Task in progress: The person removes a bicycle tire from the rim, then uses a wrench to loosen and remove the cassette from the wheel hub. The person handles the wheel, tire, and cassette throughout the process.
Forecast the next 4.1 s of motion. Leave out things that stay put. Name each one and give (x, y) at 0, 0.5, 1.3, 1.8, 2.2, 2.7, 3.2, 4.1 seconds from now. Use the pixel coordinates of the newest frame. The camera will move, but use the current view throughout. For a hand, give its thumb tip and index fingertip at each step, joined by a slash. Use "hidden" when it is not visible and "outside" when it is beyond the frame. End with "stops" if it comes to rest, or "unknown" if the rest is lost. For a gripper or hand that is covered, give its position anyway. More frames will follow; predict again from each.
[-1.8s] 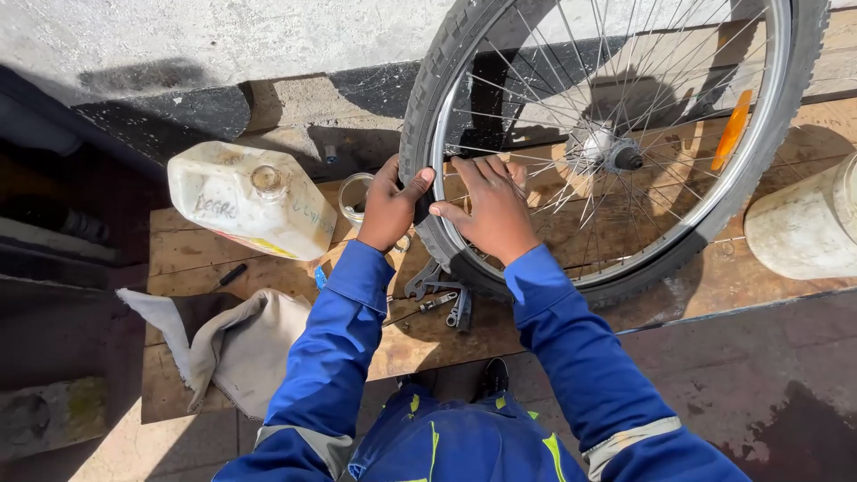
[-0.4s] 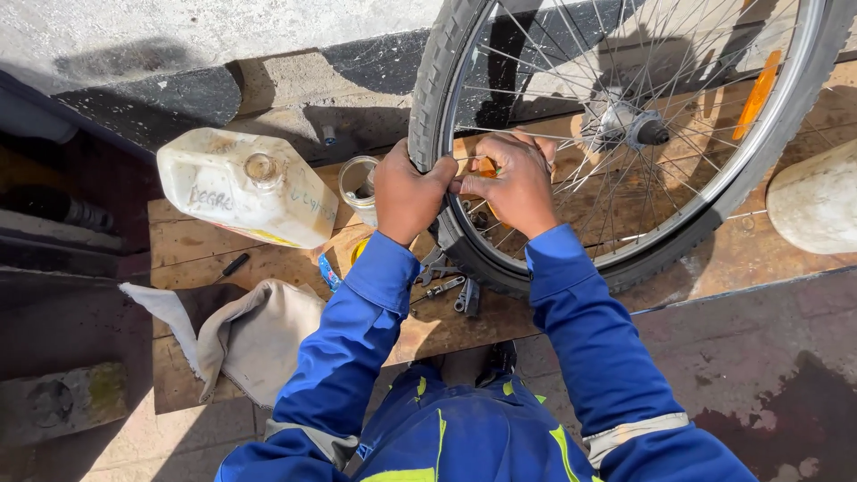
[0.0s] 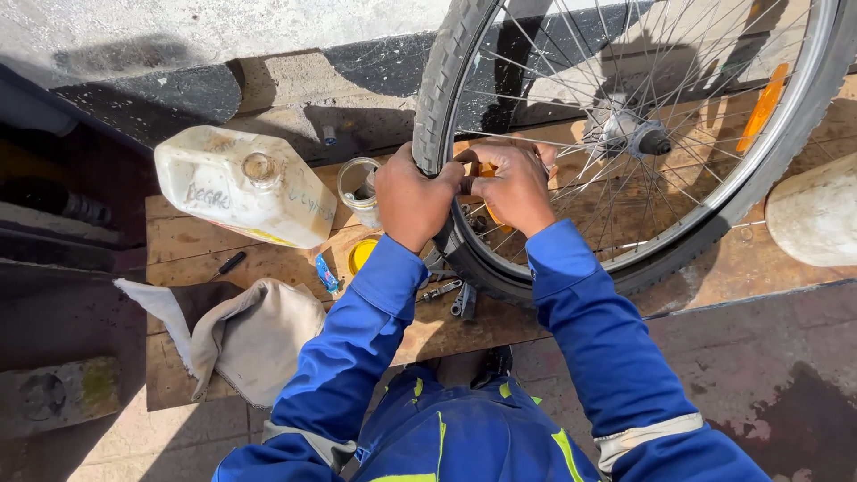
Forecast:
silver spoked wheel with cassette: (627, 131) (631, 130) (640, 131) (645, 128) (629, 130) (640, 130) (644, 139) (674, 142)
black knobby bicycle tire: (635, 114) (636, 118) (645, 109) (662, 99) (706, 88) (660, 87) (652, 113) (674, 116)
left hand: (449, 168)/(436, 165) (459, 173)/(444, 173) (477, 85)/(444, 91) (480, 94)/(453, 102) (572, 116)/(542, 99) (465, 102)/(442, 69) (414, 163)/(422, 136) (487, 153)/(513, 135)
right hand: (446, 180)/(450, 168) (462, 169)/(455, 170) (457, 179)/(471, 181) (460, 176)/(460, 168) (487, 179)/(494, 184) (452, 179)/(461, 156) (500, 189)/(500, 173) (598, 168)/(525, 129)

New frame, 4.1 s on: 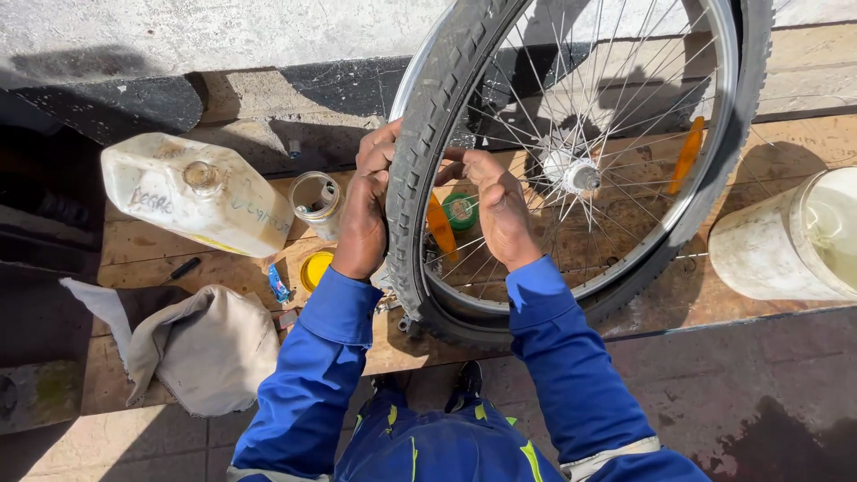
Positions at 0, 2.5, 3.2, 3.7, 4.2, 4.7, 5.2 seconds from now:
silver spoked wheel with cassette: (568, 171) outside (626, 351) (643, 320) (653, 234) (745, 194) (641, 151)
black knobby bicycle tire: (583, 147) outside (536, 428) stops
left hand: (392, 172)/(420, 156) outside outside/(414, 449) (583, 226)/(569, 183) unknown
right hand: (503, 192)/(449, 153) outside outside outside (783, 476)/outside (723, 329)/(709, 287) (613, 177)/(650, 138)

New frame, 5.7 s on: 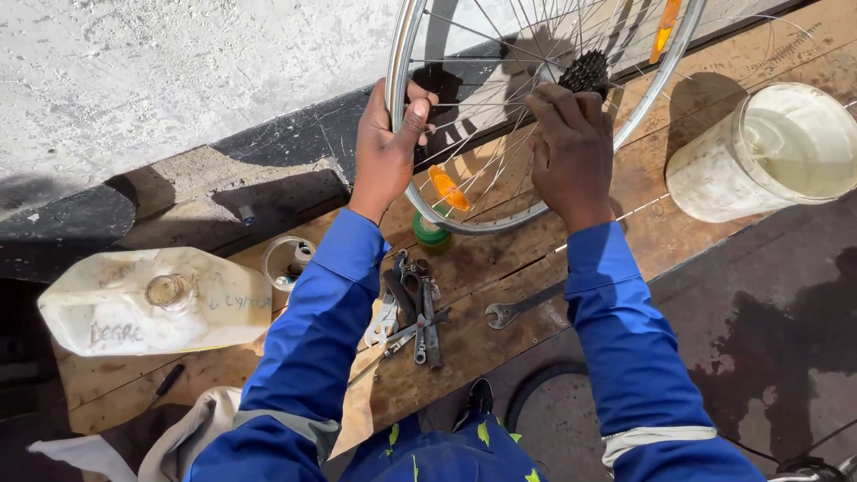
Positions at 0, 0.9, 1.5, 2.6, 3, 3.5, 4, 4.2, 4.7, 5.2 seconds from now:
silver spoked wheel with cassette: (562, 74) (555, 89) (555, 89) (555, 89) (555, 89) (573, 93) (637, 185) (612, 194) (626, 205) (624, 207)
steel socket wrench with tubular handle: (430, 319) (430, 319) (430, 319) (523, 314) (603, 244) (605, 260) stops
thin metal quick-release skewer: (399, 340) (434, 316) (390, 340) hidden hidden (493, 323) stops
left hand: (422, 104)/(423, 98) (415, 277)/(409, 267) (390, 358)/(386, 349) (431, 320)/(435, 315) (465, 216)/(450, 207) (506, 130)/(487, 106) (616, 161)/(605, 167) (597, 123)/(585, 176) (610, 136)/(609, 163) (612, 139)/(606, 172)
right hand: (540, 136)/(529, 101) (466, 301)/(458, 295) (416, 334)/(410, 329) (525, 351)/(529, 356) (591, 281)/(600, 281) (645, 189)/(648, 189) (691, 174)/(685, 171) (668, 217)/(704, 172) (630, 265)/(727, 164) (717, 149)/(683, 188)

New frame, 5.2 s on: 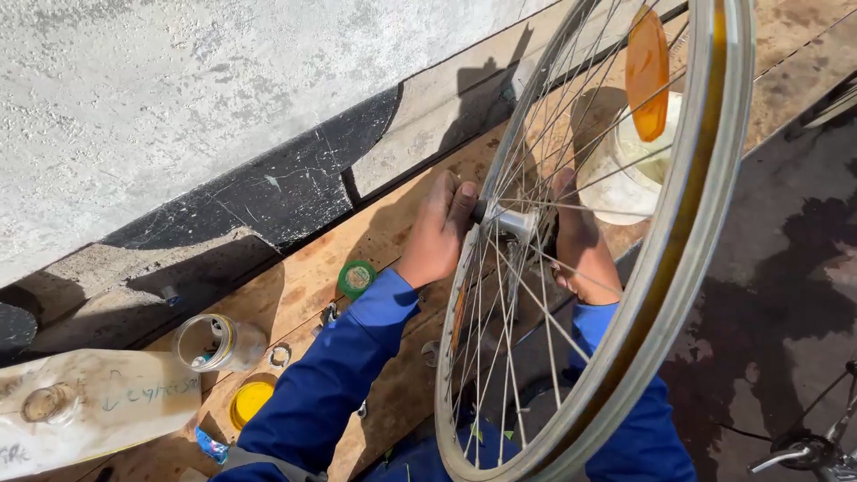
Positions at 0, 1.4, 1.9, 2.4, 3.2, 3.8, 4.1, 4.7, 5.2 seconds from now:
silver spoked wheel with cassette: (529, 225) (526, 224) (526, 226) (515, 221) (471, 188) (461, 193) (456, 183) stops
steel socket wrench with tubular handle: (512, 288) (512, 288) (512, 288) (512, 288) (512, 288) (517, 253) (557, 240) (526, 244) (520, 249)
left hand: (460, 176)/(467, 206) (462, 177)/(470, 201) (458, 178)/(466, 201) (451, 179)/(461, 205) (392, 237)/(440, 147) (448, 256)/(428, 160) (441, 235)/(412, 138) (460, 232)/(442, 137) (470, 219)/(456, 129)
right hand: (558, 170)/(560, 203) (578, 190)/(547, 216) (577, 197)/(544, 228) (568, 185)/(548, 201) (530, 225)/(535, 195) (511, 261)/(521, 276) (536, 261)/(537, 246) (506, 259)/(503, 242) (496, 263)/(493, 255)

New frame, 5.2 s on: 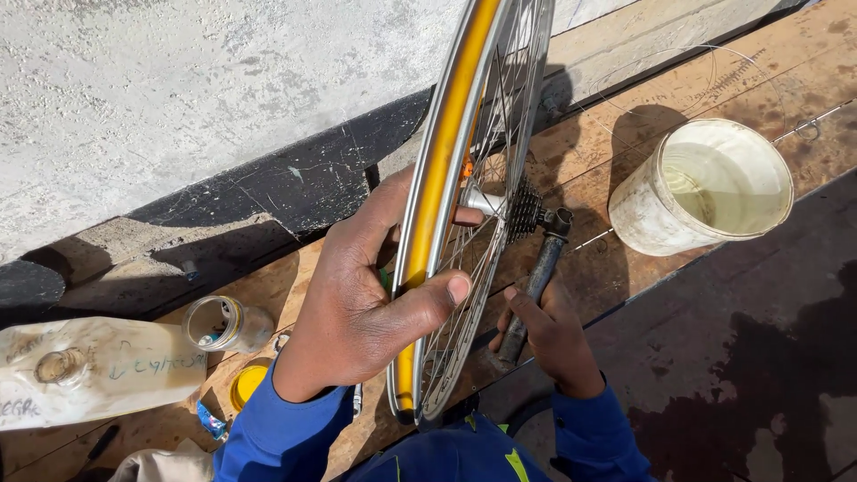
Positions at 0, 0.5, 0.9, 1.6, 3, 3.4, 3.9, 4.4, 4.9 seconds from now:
silver spoked wheel with cassette: (479, 204) (490, 209) (473, 232) (468, 231) (487, 242) (493, 244) (563, 288) outside outside
steel socket wrench with tubular handle: (536, 281) (545, 283) (547, 282) (538, 313) (536, 346) (544, 356) outside outside outside
left hand: (466, 276)/(467, 171) (480, 290)/(472, 179) (446, 188)/(444, 139) (424, 179)/(425, 162) (475, 189)/(484, 198) (497, 190)/(506, 205) (532, 241)/(521, 256) (514, 399)/(524, 414) outside
right hand: (508, 293)/(507, 283) (509, 295)/(512, 284) (518, 299)/(562, 260) (548, 285)/(571, 242) (671, 205)/(608, 153) (648, 221)/(600, 177) outside/(650, 451) outside outside

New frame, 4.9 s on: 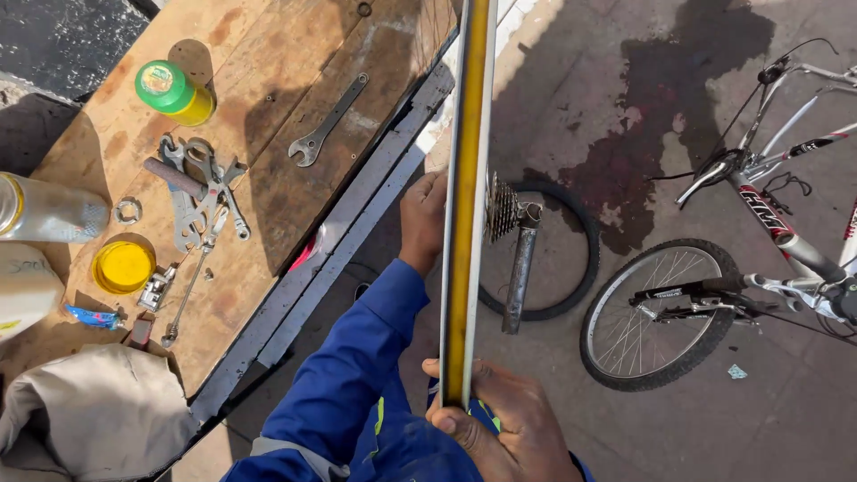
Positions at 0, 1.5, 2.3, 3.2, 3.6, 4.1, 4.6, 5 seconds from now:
silver spoked wheel with cassette: (475, 208) (435, 254) (433, 242) (431, 246) (431, 245) (426, 256) (422, 256) (415, 264)
steel socket wrench with tubular handle: (521, 268) (445, 283) (447, 267) (449, 266) (447, 266) (446, 278) (441, 286) (436, 287)
left hand: (449, 176)/(467, 179) (440, 261)/(431, 256) (433, 247)/(430, 256) (431, 259)/(433, 261) (427, 242)/(436, 254) (438, 236)/(418, 227) (424, 253)/(411, 245) (416, 241)/(402, 241)
right hand: (439, 406)/(427, 367) (416, 320)/(426, 320) (424, 264)/(436, 260) (419, 295)/(427, 296) (412, 291)/(425, 288) (410, 308)/(416, 311) (400, 317)/(401, 319) (400, 327)/(407, 319)

